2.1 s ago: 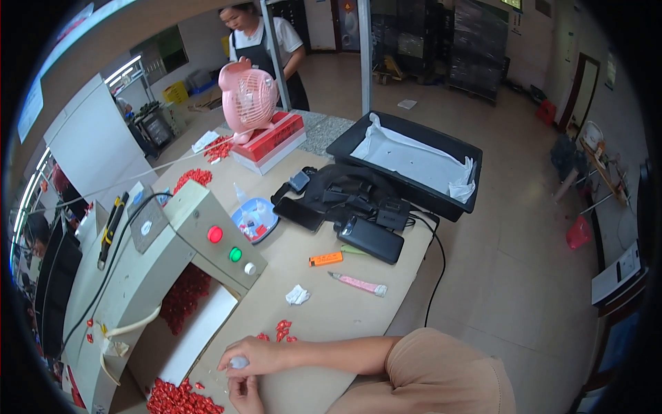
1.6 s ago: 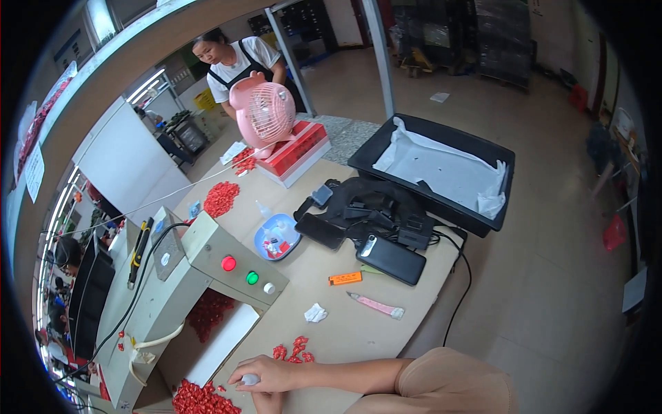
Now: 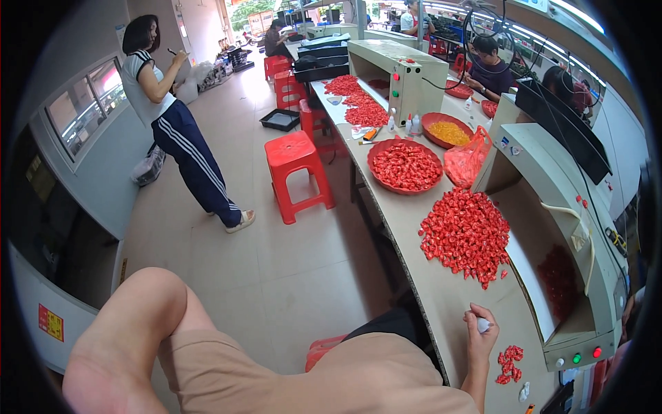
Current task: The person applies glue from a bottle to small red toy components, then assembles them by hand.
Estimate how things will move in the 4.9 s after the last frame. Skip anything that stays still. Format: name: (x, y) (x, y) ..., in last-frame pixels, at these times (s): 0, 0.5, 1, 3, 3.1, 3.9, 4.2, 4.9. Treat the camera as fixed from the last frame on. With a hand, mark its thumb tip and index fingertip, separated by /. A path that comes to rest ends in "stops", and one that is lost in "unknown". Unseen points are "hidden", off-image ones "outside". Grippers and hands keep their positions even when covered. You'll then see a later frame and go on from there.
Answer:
small white glue bottle: (482, 325) (484, 330) (488, 348) hidden hidden (495, 347) (514, 333) (516, 335)
right hand: (468, 315)/(471, 308) (470, 321)/(472, 313) (480, 341)/(485, 333) (502, 365)/(507, 360) (502, 369)/(507, 364) (484, 343)/(498, 336) (503, 330)/(510, 330) (509, 328)/(516, 326)

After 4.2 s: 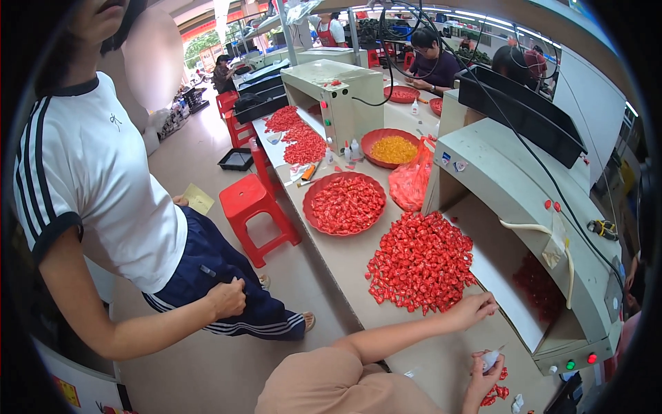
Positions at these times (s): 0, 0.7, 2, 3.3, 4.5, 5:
small white glue bottle: (489, 359) (492, 360) (493, 364) (513, 373) (498, 369) (497, 370)
left hand: (493, 310)/(488, 310) (483, 339)/(485, 340) (484, 343)/(486, 347) (479, 336)/(480, 345) stops
right hand: (476, 359)/(485, 356) (482, 356)/(492, 351) (484, 359)/(491, 353) (514, 370)/(517, 369) (489, 366)/(500, 367) (488, 366)/(499, 367)

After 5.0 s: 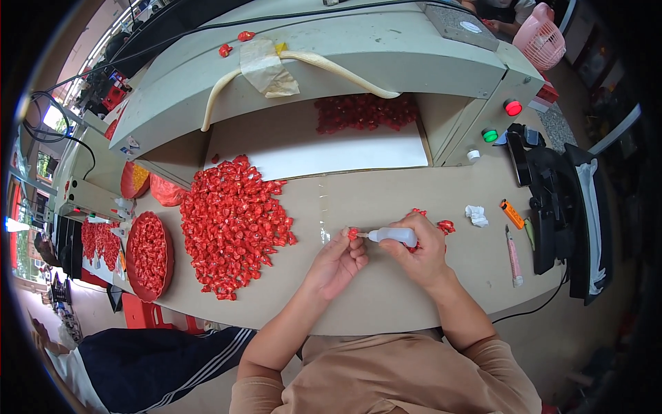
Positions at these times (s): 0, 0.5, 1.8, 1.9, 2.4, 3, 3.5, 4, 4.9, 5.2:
small white glue bottle: (395, 237) (396, 235) (398, 235) (398, 236) (408, 207) (375, 125) (370, 139) (388, 132) (369, 248) (366, 258)
round red toy part: (353, 234) (354, 235) (352, 230) (351, 229) (343, 222) (327, 214) (330, 208) (344, 204) (324, 213) (324, 214)
left hand: (345, 228)/(354, 235) (345, 228)/(355, 235) (341, 230)/(346, 223) (340, 230)/(344, 222) (333, 224)/(343, 219) (317, 218)/(329, 215) (322, 216)/(332, 211) (331, 215)/(339, 211) (317, 221)/(328, 212) (316, 221)/(329, 211)
right hand: (378, 245)/(394, 232) (379, 244)/(396, 231) (379, 244)/(399, 232) (378, 244)/(398, 232) (403, 214)/(410, 210) (369, 129)/(376, 115) (374, 141)/(367, 129) (373, 141)/(381, 135) (348, 253)/(347, 242) (349, 256)/(344, 245)

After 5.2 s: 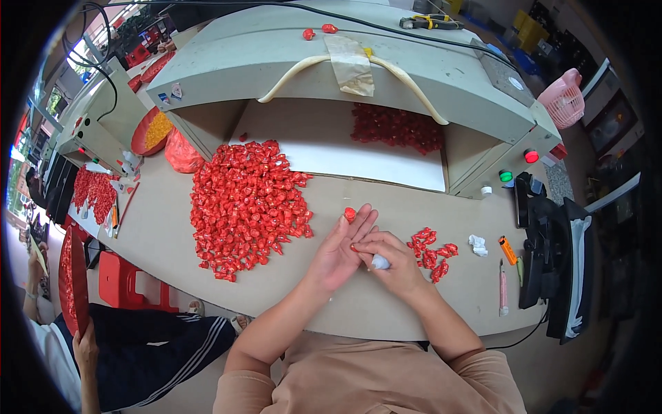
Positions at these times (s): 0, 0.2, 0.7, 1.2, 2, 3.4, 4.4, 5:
small white glue bottle: (380, 262) (394, 258) (419, 246) (416, 246) (412, 246) (406, 248) (412, 242) (392, 248)
round red toy part: (350, 213) (357, 217) (379, 231) (380, 235) (376, 236) (374, 242) (378, 238) (363, 242)
tiny red toy part: (354, 246) (364, 247) (389, 230) (386, 235) (382, 237) (378, 242) hidden hidden
left hand: (340, 218)/(356, 211) (345, 220)/(358, 214) (367, 232)/(375, 231) (370, 235)/(376, 232) (368, 240)/(373, 233) (367, 247)/(369, 240) (371, 243)/(372, 239) (352, 246)/(353, 242)
right hand: (363, 257)/(361, 246) (372, 255)/(370, 243) (396, 240)/(397, 229) (392, 242)/(393, 233) (388, 244)/(390, 234) (383, 250)/(382, 241) (393, 242)/(391, 238) (378, 249)/(378, 244)

